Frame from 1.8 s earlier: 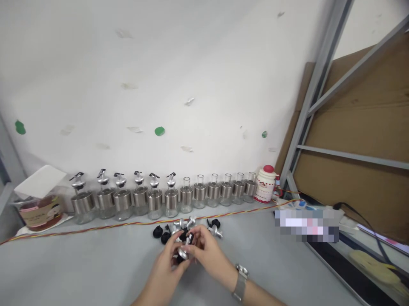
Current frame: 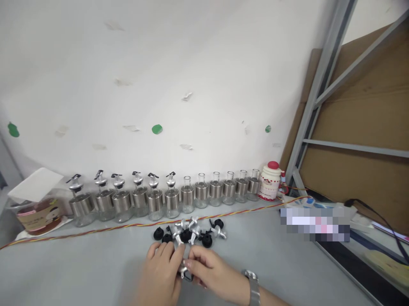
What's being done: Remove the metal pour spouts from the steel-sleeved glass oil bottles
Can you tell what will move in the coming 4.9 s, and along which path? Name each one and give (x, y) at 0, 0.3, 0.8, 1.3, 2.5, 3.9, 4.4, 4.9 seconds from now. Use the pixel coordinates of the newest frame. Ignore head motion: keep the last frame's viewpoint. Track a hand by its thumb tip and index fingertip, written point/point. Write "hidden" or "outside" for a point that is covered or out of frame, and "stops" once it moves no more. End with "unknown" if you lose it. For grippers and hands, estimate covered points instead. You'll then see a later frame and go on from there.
metal pour spout: (184, 269) (184, 270) (185, 276) (184, 273) (172, 252) (187, 274) (184, 262) (183, 263)
black spout stopper: hidden hidden hidden hidden hidden (183, 284) (181, 275) (181, 265)
small black spout lever: (189, 275) (189, 278) (190, 283) (191, 282) (180, 254) hidden (208, 228) (202, 229)
left hand: (169, 270)/(186, 248) (171, 275)/(190, 258) (177, 269)/(193, 242) (174, 279)/(185, 233) (171, 257)/(169, 224) (190, 278)/(190, 283) (188, 264)/(185, 251) (184, 268)/(183, 236)
right hand: (185, 260)/(192, 268) (186, 262)/(192, 268) (188, 270)/(198, 274) (188, 268)/(197, 273) (210, 221)/(210, 222) (188, 259)/(191, 265) (209, 219)/(205, 216) (186, 255)/(188, 269)

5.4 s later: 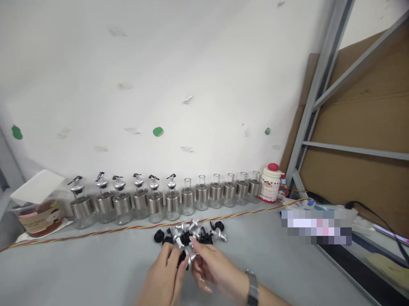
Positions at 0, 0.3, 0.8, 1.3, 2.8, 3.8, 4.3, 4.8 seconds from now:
metal pour spout: (190, 255) (186, 263) (183, 258) (183, 262) (185, 259) (208, 223) (206, 221) (206, 221)
black spout stopper: (182, 257) (179, 258) (177, 261) (176, 264) (177, 261) hidden hidden hidden
left hand: (184, 260)/(187, 258) (180, 259)/(183, 264) (176, 249)/(183, 244) (176, 245)/(185, 267) (178, 241)/(178, 268) (163, 241)/(158, 247) (164, 237)/(161, 240) (167, 240)/(167, 235)
right hand: (196, 233)/(197, 263) (190, 247)/(184, 266) (187, 250)/(187, 268) (187, 264)/(188, 268) (190, 256)/(191, 263) (213, 221)/(209, 225) (209, 223)/(206, 227) (190, 210)/(183, 205)

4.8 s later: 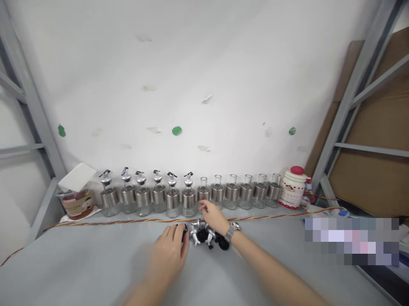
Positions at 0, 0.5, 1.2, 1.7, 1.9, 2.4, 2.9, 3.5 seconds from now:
steel-sleeved glass oil bottle: (189, 201) (189, 201) (187, 200) (198, 233) (204, 244) (222, 261) (196, 245) (186, 237)
metal pour spout: (189, 181) (189, 181) (189, 181) (221, 200) (225, 212) (244, 216) (227, 230) (213, 262)
black spout stopper: (189, 185) (189, 185) (189, 185) (217, 207) (221, 218) (239, 225) hidden hidden
left hand: (185, 235)/(185, 230) (185, 235)/(186, 230) (185, 235)/(185, 229) (198, 250)/(184, 220) (200, 261)/(195, 232) (216, 277)/(219, 264) (208, 260)/(202, 237) (195, 241)/(188, 231)
right hand: (205, 208)/(198, 202) (197, 205)/(197, 200) (185, 202)/(192, 192) (196, 237)/(206, 214) (217, 226)/(216, 222) (232, 212)/(237, 226) (217, 236)/(217, 242) (207, 266)/(217, 281)

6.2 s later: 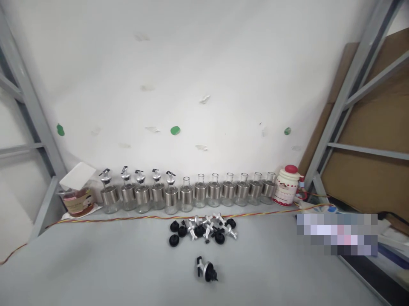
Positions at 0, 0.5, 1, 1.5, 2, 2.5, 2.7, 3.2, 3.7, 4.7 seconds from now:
metal pour spout: (203, 269) (203, 269) (201, 244) (200, 255) (201, 248) (202, 246) (202, 244) (200, 246) (203, 253) (207, 252)
black spout stopper: (211, 273) (211, 273) (210, 245) (210, 247) (210, 248) (211, 249) (211, 249) (206, 254) (209, 256) (215, 259)

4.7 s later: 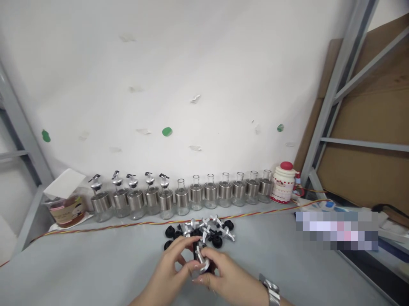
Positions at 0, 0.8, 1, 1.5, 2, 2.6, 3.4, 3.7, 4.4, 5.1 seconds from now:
metal pour spout: (202, 259) (190, 249) (196, 257) (207, 260) (205, 269) (203, 271) (203, 273) (201, 279) (191, 243) (201, 256)
black spout stopper: (210, 267) (201, 248) (205, 258) (208, 262) (212, 266) (210, 269) (210, 271) (209, 277) (233, 235) (237, 235)
left hand: (198, 261)/(202, 240) (192, 254)/(187, 249) (194, 263)/(196, 259) (207, 259)/(207, 271) (203, 256)/(203, 274) (202, 255)/(202, 277) (203, 261)/(201, 281) (200, 266)/(197, 277) (188, 234)/(189, 260) (194, 244)/(197, 268)
right hand: (197, 279)/(200, 271) (211, 229)/(204, 245) (203, 241)/(204, 259) (203, 237)/(212, 256) (207, 247)/(213, 264) (205, 248)/(213, 273) (204, 251)/(216, 278) (205, 266)/(211, 278) (229, 219)/(240, 235) (197, 263)/(203, 263)

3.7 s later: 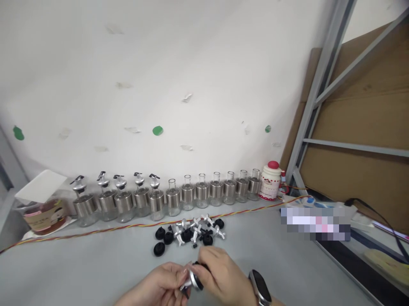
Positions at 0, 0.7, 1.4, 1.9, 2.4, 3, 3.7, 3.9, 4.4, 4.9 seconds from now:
metal pour spout: (190, 280) (181, 244) (191, 257) (189, 251) (189, 254) (190, 253) (195, 270) (197, 274) (196, 266) (194, 257)
black spout stopper: (198, 277) (223, 234) (227, 233) stops
left hand: (190, 267)/(186, 279) (178, 235)/(179, 261) (184, 245)/(187, 269) (184, 247)/(190, 252) (184, 247)/(187, 257) (190, 264)/(183, 242) (192, 270)/(188, 249) (190, 272)/(195, 248) (189, 267)/(193, 247) (190, 262)/(188, 245)
right hand: (195, 267)/(200, 278) (219, 218)/(230, 233) (187, 264)/(193, 264) (190, 261)/(186, 244) (188, 267)/(185, 251) (194, 269)/(186, 251) (191, 280)/(194, 280) (190, 286)/(197, 289) (191, 276)/(186, 280) (196, 269)/(189, 262)

